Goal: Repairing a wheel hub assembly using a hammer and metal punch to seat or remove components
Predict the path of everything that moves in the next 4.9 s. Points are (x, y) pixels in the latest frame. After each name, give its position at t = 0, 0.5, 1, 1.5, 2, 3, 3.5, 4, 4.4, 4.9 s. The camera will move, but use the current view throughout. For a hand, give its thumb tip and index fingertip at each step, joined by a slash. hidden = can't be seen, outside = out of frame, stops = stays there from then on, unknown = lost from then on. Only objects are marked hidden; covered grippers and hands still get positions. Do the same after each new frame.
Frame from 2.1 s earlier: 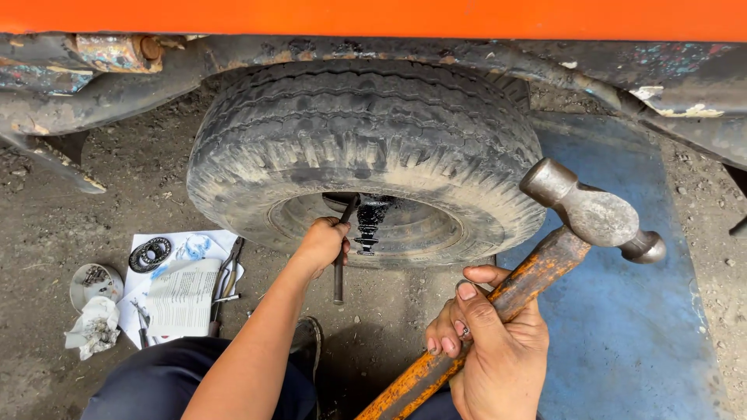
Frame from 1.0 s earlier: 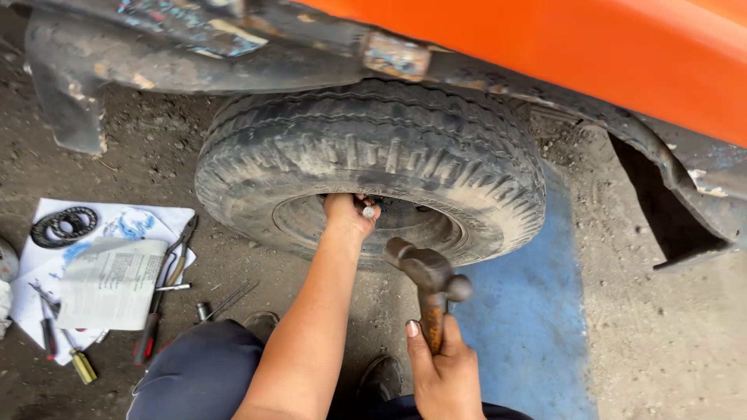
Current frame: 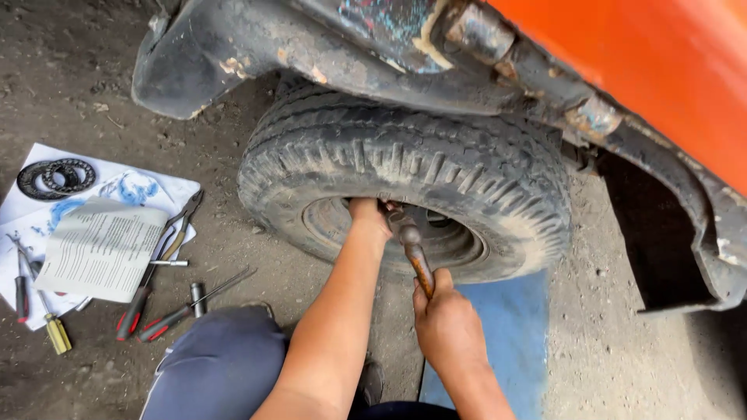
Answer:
ball-peen hammer with orange handle: (420, 266) (428, 273) (412, 266) (429, 287) (437, 301) (490, 394) (412, 365) (398, 362) (390, 352) (379, 351)
metal punch rod: (390, 211) (397, 214) (393, 196) (395, 210) (391, 204) (409, 264) (416, 255) (419, 256) (413, 260) (421, 254)
left hand: (383, 192)/(382, 188) (387, 192)/(385, 187) (385, 194)/(383, 189) (388, 195)/(386, 190) (380, 190)/(378, 197) (420, 245)/(423, 247) (426, 224)/(433, 241) (435, 226)/(427, 237) (436, 234)/(424, 240) (437, 225)/(428, 234)
right hand: (421, 284)/(438, 294) (428, 287)/(442, 293) (422, 305)/(434, 308) (433, 309)/(445, 308) (433, 307)/(447, 309) (490, 357)/(490, 374) (429, 332)/(432, 345) (406, 333)/(407, 341) (399, 320)/(403, 332) (387, 336)/(390, 344)

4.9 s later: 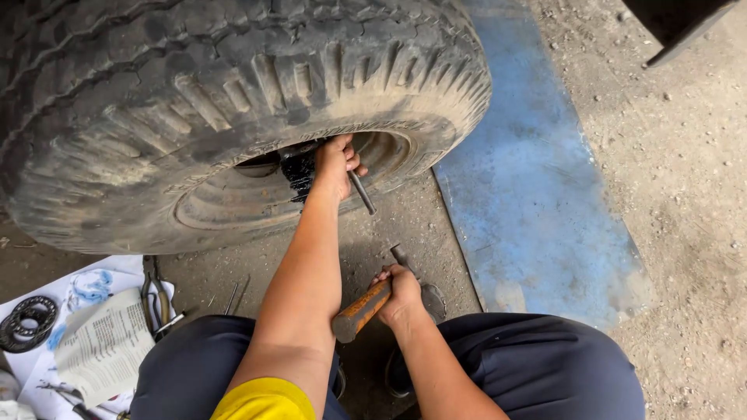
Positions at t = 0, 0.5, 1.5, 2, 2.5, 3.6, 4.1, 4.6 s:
ball-peen hammer with orange handle: (383, 289) (381, 291) (397, 279) (400, 297) (402, 274) (409, 285) (415, 292) (408, 287)
metal punch rod: (354, 177) (355, 185) (359, 172) (362, 183) (355, 169) (367, 176) (370, 184) (368, 177)
right hand: (383, 271)/(389, 276) (379, 264)/(385, 271) (399, 264)/(406, 270) (394, 266)/(404, 271) (383, 246)/(395, 252) (409, 258)/(418, 262) (417, 267)/(423, 266) (409, 260)/(417, 264)

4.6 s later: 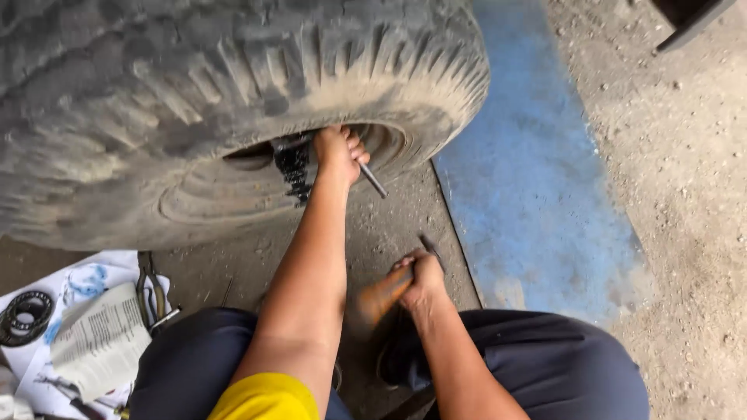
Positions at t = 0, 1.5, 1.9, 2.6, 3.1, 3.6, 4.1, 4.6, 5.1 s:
ball-peen hammer with orange handle: (402, 279) (401, 278) (409, 267) (409, 273) (408, 271) (411, 277) (403, 264) (432, 272) (523, 282)
metal punch rod: (362, 166) (361, 164) (366, 150) (363, 161) (371, 149) (365, 158) (359, 152) (351, 170) (326, 220)
left hand: (338, 122)/(344, 133) (344, 116)/(345, 133) (341, 117)/(345, 130) (339, 118)/(343, 132) (340, 107)/(345, 124) (339, 112)/(344, 126) (334, 117)/(339, 131) (347, 123)/(338, 142) (352, 254)/(319, 227)
right hand: (402, 251)/(411, 255) (394, 239)/(407, 252) (392, 245)/(405, 249) (408, 248)/(418, 252) (402, 236)/(415, 242) (406, 238)/(417, 244) (410, 248)/(419, 251) (433, 240)/(446, 243) (523, 250)/(535, 253)

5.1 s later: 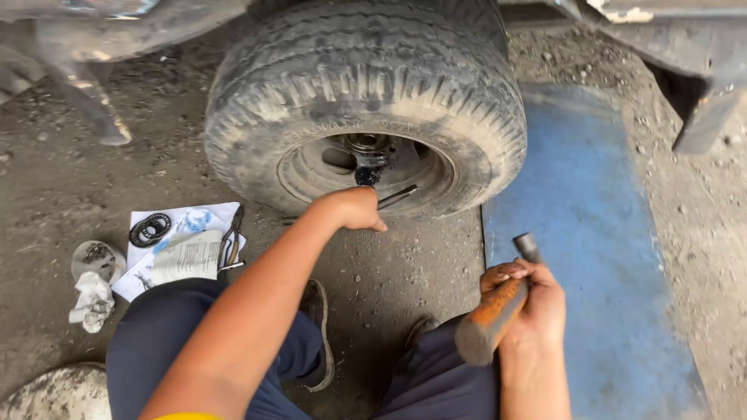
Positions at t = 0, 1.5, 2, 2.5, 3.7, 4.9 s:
ball-peen hammer with orange handle: (510, 292) (491, 274) (494, 271) (498, 274) (424, 274) (409, 283)
metal punch rod: (376, 205) (245, 215) (242, 214) (241, 211) (376, 197) (411, 184)
left hand: (386, 233)/(370, 212) (262, 222)/(242, 233) (259, 226)/(238, 236) (259, 224)/(237, 235) (392, 179)/(389, 191) (408, 151)/(408, 160)
right hand: (515, 265)/(525, 270) (483, 255)/(478, 256) (484, 254)/(483, 259) (489, 255)/(486, 260) (438, 238)/(439, 254) (412, 256)/(421, 267)

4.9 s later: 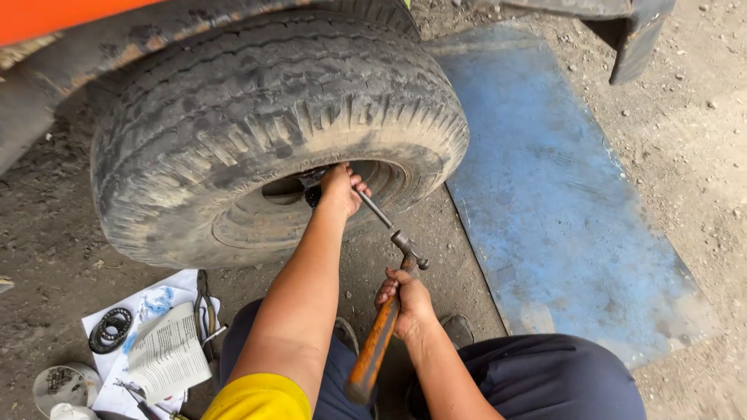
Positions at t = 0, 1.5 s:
ball-peen hammer with orange handle: (392, 303) (436, 285)
metal punch rod: (361, 195) (371, 183)
right hand: (386, 273)/(398, 282) (440, 261)/(443, 266)

